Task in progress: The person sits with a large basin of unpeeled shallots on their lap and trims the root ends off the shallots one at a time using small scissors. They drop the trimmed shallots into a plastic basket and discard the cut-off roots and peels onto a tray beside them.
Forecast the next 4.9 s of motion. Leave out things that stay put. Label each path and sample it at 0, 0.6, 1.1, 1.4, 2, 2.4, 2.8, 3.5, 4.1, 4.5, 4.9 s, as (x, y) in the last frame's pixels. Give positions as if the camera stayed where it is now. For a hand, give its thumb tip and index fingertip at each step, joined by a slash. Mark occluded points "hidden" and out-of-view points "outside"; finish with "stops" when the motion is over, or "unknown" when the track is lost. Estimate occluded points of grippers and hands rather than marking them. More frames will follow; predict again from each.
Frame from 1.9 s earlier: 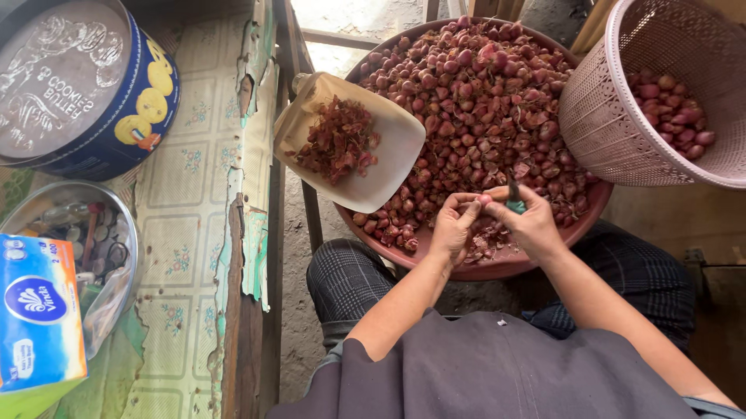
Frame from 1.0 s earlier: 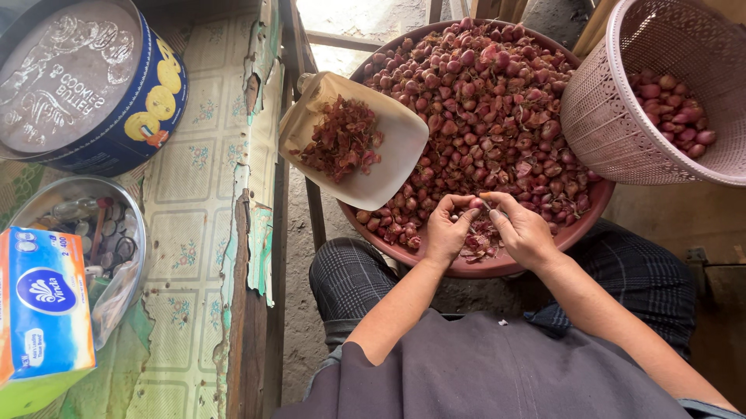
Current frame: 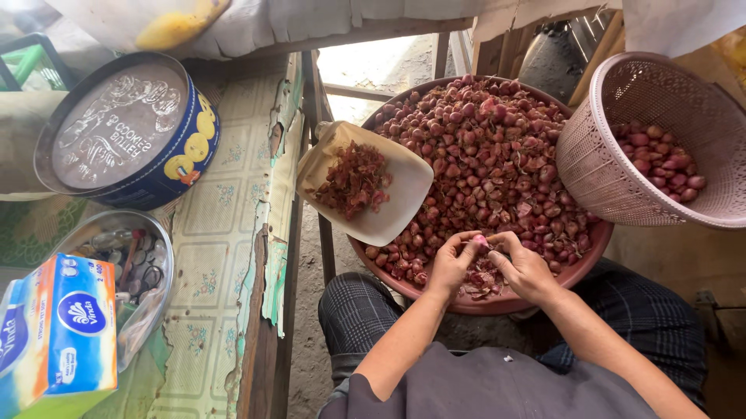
small knife with teal handle: (490, 248) (496, 247) (510, 258) (516, 259) (590, 216) (593, 217) (512, 252) (518, 241) (495, 252) (497, 255) (514, 265)
small red shallot: (479, 240) (480, 242) (481, 249) (494, 245) hidden hidden hidden hidden hidden hidden hidden
left hand: (478, 242)/(480, 234) (483, 250)/(481, 237) (487, 256)/(480, 247) (436, 229)/(470, 228) (466, 228)/(487, 220) (479, 287)/(490, 274) (474, 284)/(478, 264) (489, 260)/(488, 246) (483, 253)/(480, 248) (488, 258)/(485, 253) (483, 255)/(480, 246)
right hand: (492, 253)/(492, 239) (502, 247)/(491, 238) (499, 249)/(491, 237) (502, 246)/(495, 240) (560, 216)/(568, 211) (575, 203)/(573, 202) (503, 259)/(507, 242) (501, 245)/(499, 245) (496, 256)/(493, 244) (500, 255)/(497, 253) (511, 250)/(501, 242)

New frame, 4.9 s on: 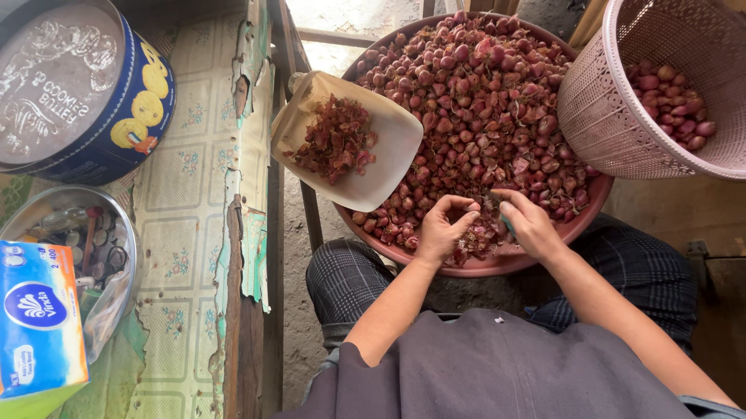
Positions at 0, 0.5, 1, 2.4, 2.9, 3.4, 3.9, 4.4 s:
small knife with teal handle: (506, 221) (492, 220) (556, 176) (485, 201) (486, 192) (471, 195) (480, 193) (487, 204)
small red shallot: (473, 207) (478, 215) (705, 72) hidden hidden hidden hidden hidden
left hand: (475, 213)/(472, 203) (474, 213)/(470, 215) (467, 226)/(470, 222) (460, 198)/(464, 197) (474, 196)/(470, 191) (466, 197)/(463, 194) (471, 201)/(469, 192) (475, 201)/(471, 198)
right hand: (504, 206)/(493, 198) (475, 220)/(481, 213) (543, 168)/(542, 154) (470, 202)/(473, 201) (482, 189)/(477, 184) (477, 198)/(475, 194) (485, 196)/(479, 194) (495, 204)/(484, 196)

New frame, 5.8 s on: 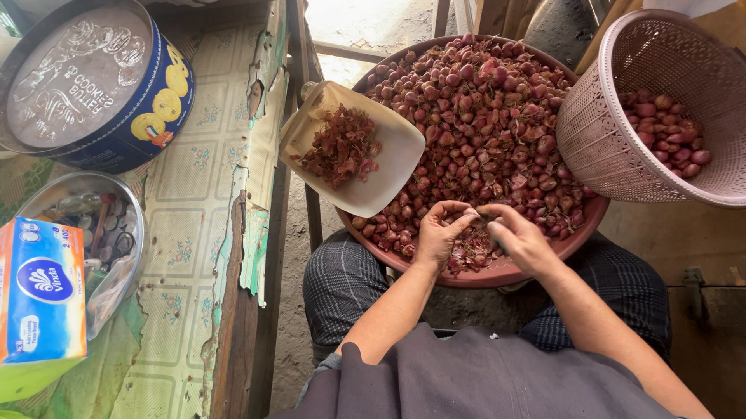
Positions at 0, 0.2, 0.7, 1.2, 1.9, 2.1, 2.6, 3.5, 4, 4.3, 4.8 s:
small knife with teal handle: (491, 228) (490, 228) (492, 231) (484, 223) (491, 237) (506, 225) (513, 200) (487, 216) (488, 231) (483, 220) (483, 219)
right hand: (493, 226)/(483, 212) (491, 223)/(480, 216) (493, 223)/(484, 210) (487, 225)/(477, 216) (489, 227)/(477, 215) (505, 213)/(492, 204) (491, 207)/(493, 191) (488, 222)/(479, 210) (488, 221)/(480, 203) (481, 225)/(475, 209) (484, 223)/(480, 214)

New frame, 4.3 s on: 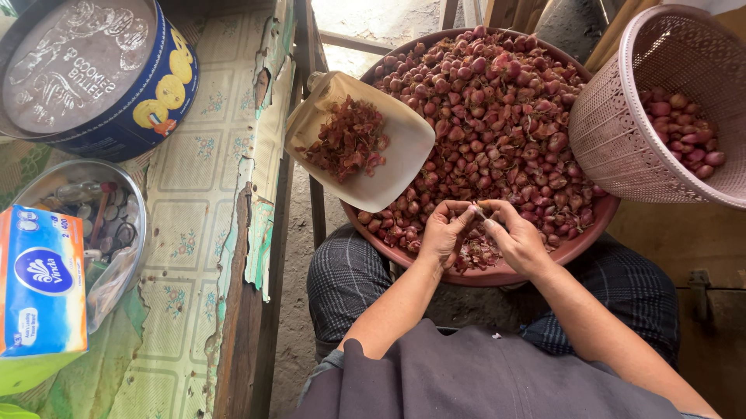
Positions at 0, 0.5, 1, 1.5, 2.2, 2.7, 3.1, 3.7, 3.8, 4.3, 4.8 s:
small knife with teal handle: (488, 218) (488, 216) (507, 219) (492, 217) (470, 230) (498, 211) (486, 212) (486, 212) (492, 209) (516, 227) (621, 190)
small red shallot: hidden hidden hidden hidden (438, 216) (479, 212) (473, 210) (480, 216) (477, 213) (489, 218) hidden
left hand: (470, 210)/(466, 205) (472, 214)/(470, 210) (475, 219)/(471, 209) (477, 222)/(473, 219) (433, 202)/(447, 207) (474, 216)/(473, 209) (473, 214)/(467, 207) (480, 221)/(476, 213) (474, 218)/(474, 205) (473, 207)/(478, 192) (489, 241)/(490, 221)
right hand: (486, 222)/(480, 206) (489, 221)/(485, 211) (505, 215)/(497, 196) (489, 222)/(482, 216) (469, 241)/(473, 221) (486, 218)/(483, 205) (489, 219)/(483, 202) (489, 212)/(481, 207) (496, 214)/(491, 202) (498, 216)/(488, 205) (617, 175)/(607, 157)

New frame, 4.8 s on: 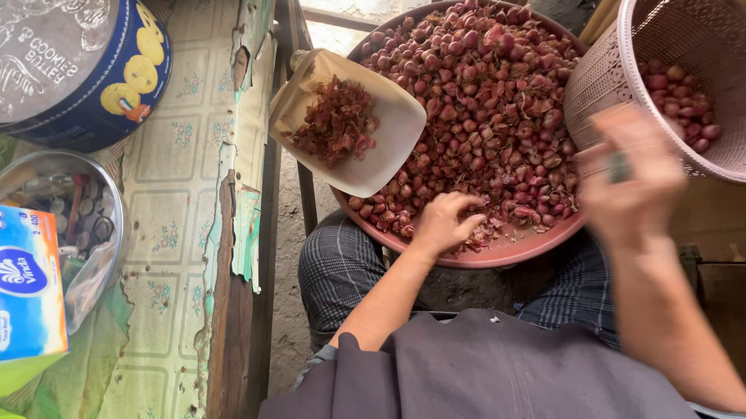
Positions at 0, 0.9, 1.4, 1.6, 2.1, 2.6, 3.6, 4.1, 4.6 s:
small knife with teal handle: (617, 166) (432, 170) (445, 187) (433, 181) (430, 181) (428, 182) (420, 182) (412, 179) (425, 177)
handful of shallot peels: (480, 235) (461, 244) (506, 197) (470, 156) hidden hidden hidden hidden hidden
left hand: (483, 222)/(483, 202) (449, 184)/(437, 173) (464, 196)/(454, 195) (454, 183)/(444, 185) (451, 186)/(441, 185) (449, 186)/(439, 187) (440, 183)/(431, 183) (432, 181)/(423, 182) (445, 181)/(435, 182)
right hand: (612, 152)/(602, 133) (459, 251)/(462, 243) (509, 162)/(504, 182) (472, 115)/(470, 145) (477, 124)/(473, 106) (534, 199)/(537, 192) (486, 166)/(485, 161) (448, 245)/(441, 223) (481, 235)/(478, 221)

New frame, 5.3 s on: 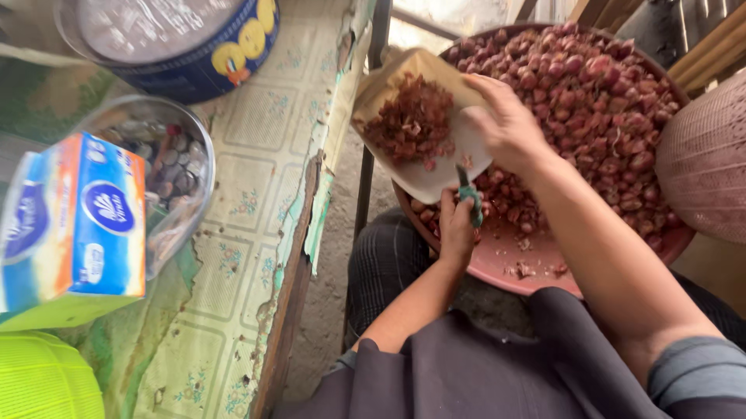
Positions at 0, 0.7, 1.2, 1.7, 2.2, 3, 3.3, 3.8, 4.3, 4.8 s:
small knife with teal handle: (467, 193) (543, 224) (525, 223) (544, 209) (541, 225) (525, 232) (543, 234) (551, 229) (526, 234) (535, 229)
small red shallot: hidden hidden hidden (519, 215) (516, 217) (516, 228) (518, 231) hidden hidden hidden
small red shallot: hidden hidden hidden hidden hidden hidden hidden hidden (496, 232) (508, 222)
left hand: (470, 200)/(468, 190) (450, 219)/(426, 188) (479, 234)/(478, 213) (514, 223)/(512, 211) (514, 221)/(513, 211) (514, 232)/(514, 227) (520, 241)/(518, 223) (496, 213)/(499, 210) (496, 234)/(494, 228) (507, 228)/(504, 220)
right hand: (470, 111)/(470, 84) (533, 220)/(532, 206) (518, 227)/(523, 211) (523, 213)/(525, 211) (541, 228)/(535, 203) (528, 232)/(520, 222) (526, 234)/(530, 226) (532, 232)/(531, 221) (511, 239)/(511, 226) (538, 228)/(531, 211)

